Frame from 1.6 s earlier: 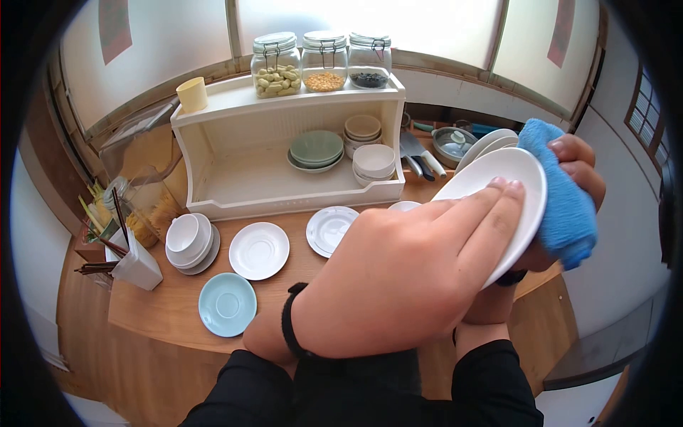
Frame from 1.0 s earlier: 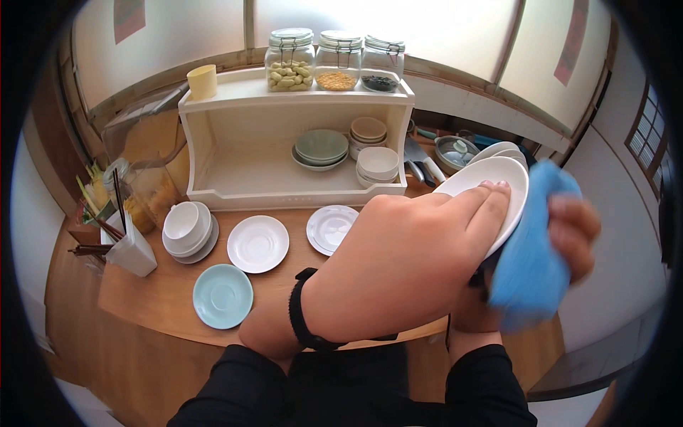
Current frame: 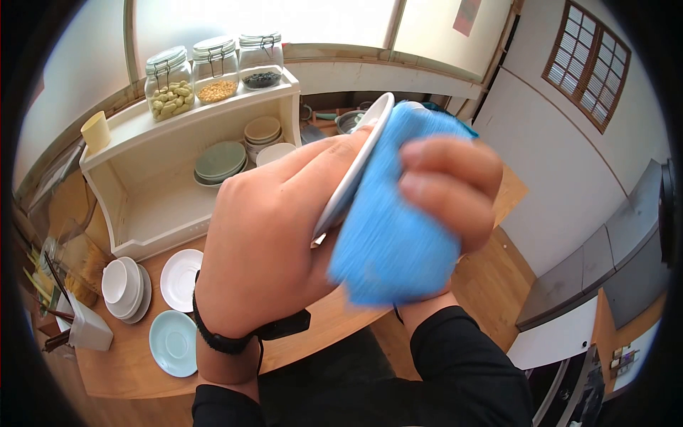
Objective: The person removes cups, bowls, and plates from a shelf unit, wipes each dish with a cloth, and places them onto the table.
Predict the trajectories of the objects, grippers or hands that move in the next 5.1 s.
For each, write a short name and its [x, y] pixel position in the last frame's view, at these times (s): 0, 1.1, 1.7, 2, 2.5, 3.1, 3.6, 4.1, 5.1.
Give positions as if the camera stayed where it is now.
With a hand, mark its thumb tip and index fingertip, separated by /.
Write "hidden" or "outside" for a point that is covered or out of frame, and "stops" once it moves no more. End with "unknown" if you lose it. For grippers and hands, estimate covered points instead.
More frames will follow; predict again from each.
small white plate: [355, 165] [322, 128] [276, 97] [307, 109] [308, 112] [311, 119] [335, 125] [339, 126] [330, 120]
blue cloth: [397, 208] [356, 179] [365, 109] [385, 103] [354, 129] [344, 132] [368, 126] [389, 121] [363, 145]
left hand: [346, 219]/[366, 151] [340, 180]/[334, 141] [292, 112]/[279, 89] [305, 114]/[292, 81] [315, 143]/[309, 112] [309, 151]/[324, 120] [323, 159]/[333, 129] [332, 158]/[333, 126] [341, 167]/[351, 133]
right hand: [363, 211]/[403, 177] [334, 163]/[346, 134] [351, 87]/[349, 76] [358, 91]/[370, 71] [326, 132]/[360, 91] [318, 141]/[326, 114] [333, 132]/[357, 107] [371, 111]/[383, 89] [348, 142]/[364, 114]

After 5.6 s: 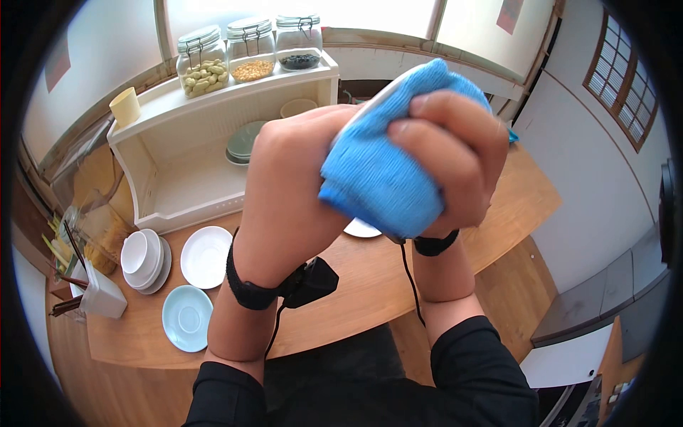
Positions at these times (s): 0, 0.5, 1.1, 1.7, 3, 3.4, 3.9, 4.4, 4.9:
small white plate: [371, 104] [351, 82] [363, 103] [354, 126] [391, 128] [395, 119] [389, 125] [375, 123] [380, 124]
blue cloth: [390, 155] [465, 107] [455, 98] [429, 104] [439, 127] [416, 177] [433, 142] [422, 117] [420, 117]
left hand: [384, 149]/[376, 132] [363, 126]/[349, 88] [353, 136]/[348, 95] [360, 155]/[353, 136] [382, 178]/[395, 129] [390, 191]/[400, 122] [389, 179]/[398, 129] [376, 174]/[368, 141] [365, 181]/[365, 145]
right hand: [402, 127]/[421, 108] [449, 100]/[466, 63] [404, 100]/[440, 58] [429, 106]/[425, 64] [403, 112]/[433, 89] [386, 158]/[423, 126] [392, 129]/[426, 105] [384, 115]/[410, 90] [387, 114]/[409, 93]

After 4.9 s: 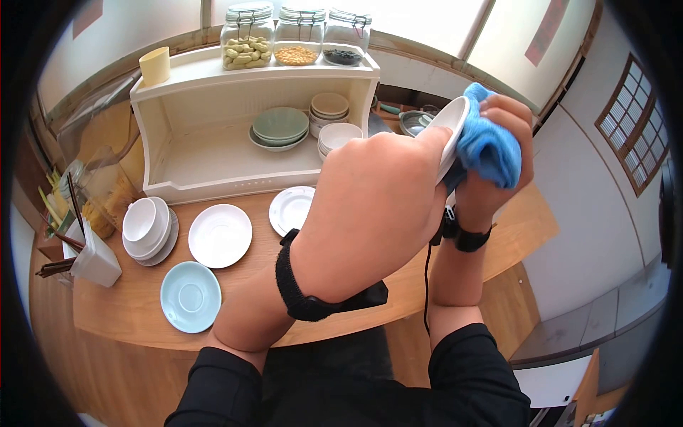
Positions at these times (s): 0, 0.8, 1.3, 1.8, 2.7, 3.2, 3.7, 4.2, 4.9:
small white plate: [448, 137] [445, 133] [441, 135] [446, 123] [403, 117] [421, 88] [428, 124] [434, 118] [453, 122]
blue cloth: [486, 139] [483, 123] [471, 152] [457, 171] [459, 124] [475, 130] [500, 137] [500, 130] [471, 164]
left hand: [426, 183]/[431, 151] [421, 167]/[425, 146] [422, 173]/[422, 158] [437, 170]/[431, 154] [405, 144]/[394, 120] [440, 140]/[427, 96] [449, 173]/[441, 108] [433, 155]/[431, 122] [440, 173]/[459, 146]
right hand: [459, 129]/[480, 117] [466, 117]/[479, 97] [450, 142]/[472, 123] [437, 161]/[467, 137] [453, 110]/[461, 87] [485, 102]/[466, 80] [477, 126]/[503, 93] [514, 129]/[517, 97] [449, 153]/[472, 132]

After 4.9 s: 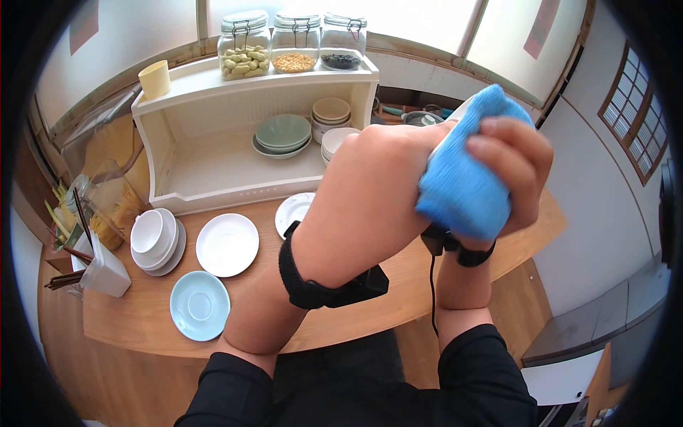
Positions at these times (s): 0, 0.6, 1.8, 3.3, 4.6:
small white plate: [450, 123] [445, 128] [441, 129] [452, 105] [463, 135]
blue cloth: [470, 165] [484, 136] [489, 132] [457, 166] [504, 162]
left hand: [439, 175]/[458, 147] [425, 169]/[442, 142] [442, 166]/[434, 157] [450, 166]/[445, 153] [443, 180]/[476, 125]
right hand: [447, 155]/[469, 132] [450, 134]/[474, 108] [456, 132]/[484, 104] [437, 153]/[464, 126] [449, 156]/[506, 125]

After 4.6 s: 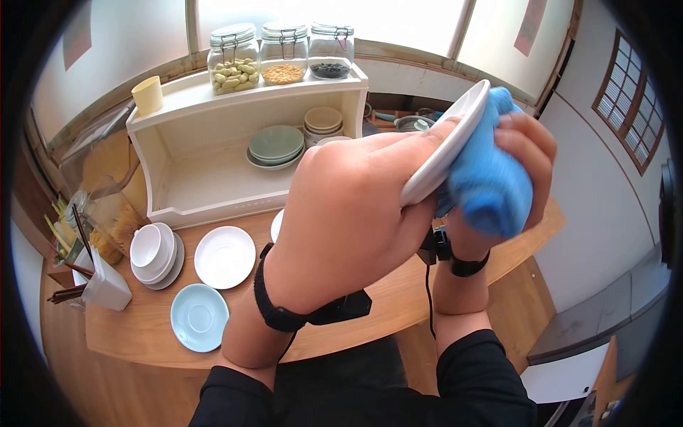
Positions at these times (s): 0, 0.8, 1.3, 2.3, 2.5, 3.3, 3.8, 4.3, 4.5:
small white plate: [445, 143] [357, 125] [359, 137] [404, 158] [385, 142] [344, 109] [300, 97] [354, 212] [349, 210]
blue cloth: [488, 169] [463, 146] [461, 134] [441, 183] [435, 183] [427, 149] [395, 195] [436, 207] [401, 219]
left hand: [427, 190]/[458, 131] [391, 150]/[370, 112] [320, 135]/[329, 73] [391, 209]/[407, 160] [377, 191]/[399, 141] [389, 162]/[366, 132] [297, 121]/[270, 80] [353, 248]/[354, 202] [355, 245]/[355, 225]
right hand: [430, 166]/[489, 130] [427, 140]/[466, 104] [425, 144]/[442, 86] [385, 184]/[431, 145] [390, 181]/[430, 151] [409, 135]/[418, 100] [367, 206]/[382, 175] [405, 228]/[416, 195] [381, 241]/[385, 214]

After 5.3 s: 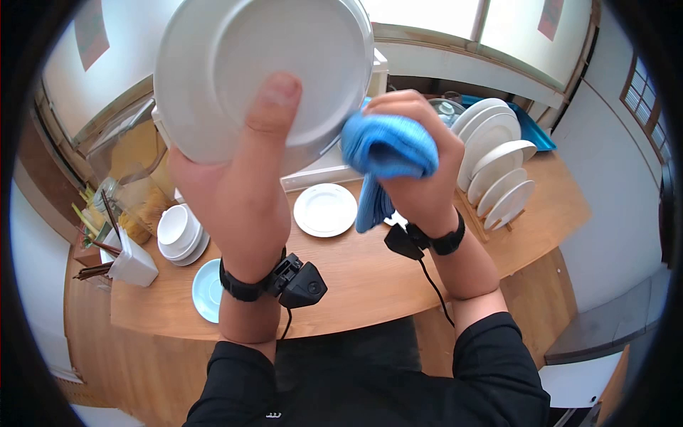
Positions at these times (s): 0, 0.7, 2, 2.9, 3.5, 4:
small white plate: [265, 75] [329, 87] [331, 268] [329, 270] [333, 271] [330, 259]
blue cloth: [386, 152] [445, 149] [339, 274] [336, 261] [341, 255] [348, 248]
left hand: [298, 78]/[251, 43] [213, 92]/[298, 38] [389, 219]/[369, 208] [328, 223]/[307, 219] [347, 236]/[330, 219] [363, 266]/[353, 227]
right hand: [366, 151]/[365, 117] [404, 160]/[453, 102] [348, 279]/[333, 273] [343, 266]/[328, 260] [343, 262]/[332, 251] [346, 245]/[340, 239]

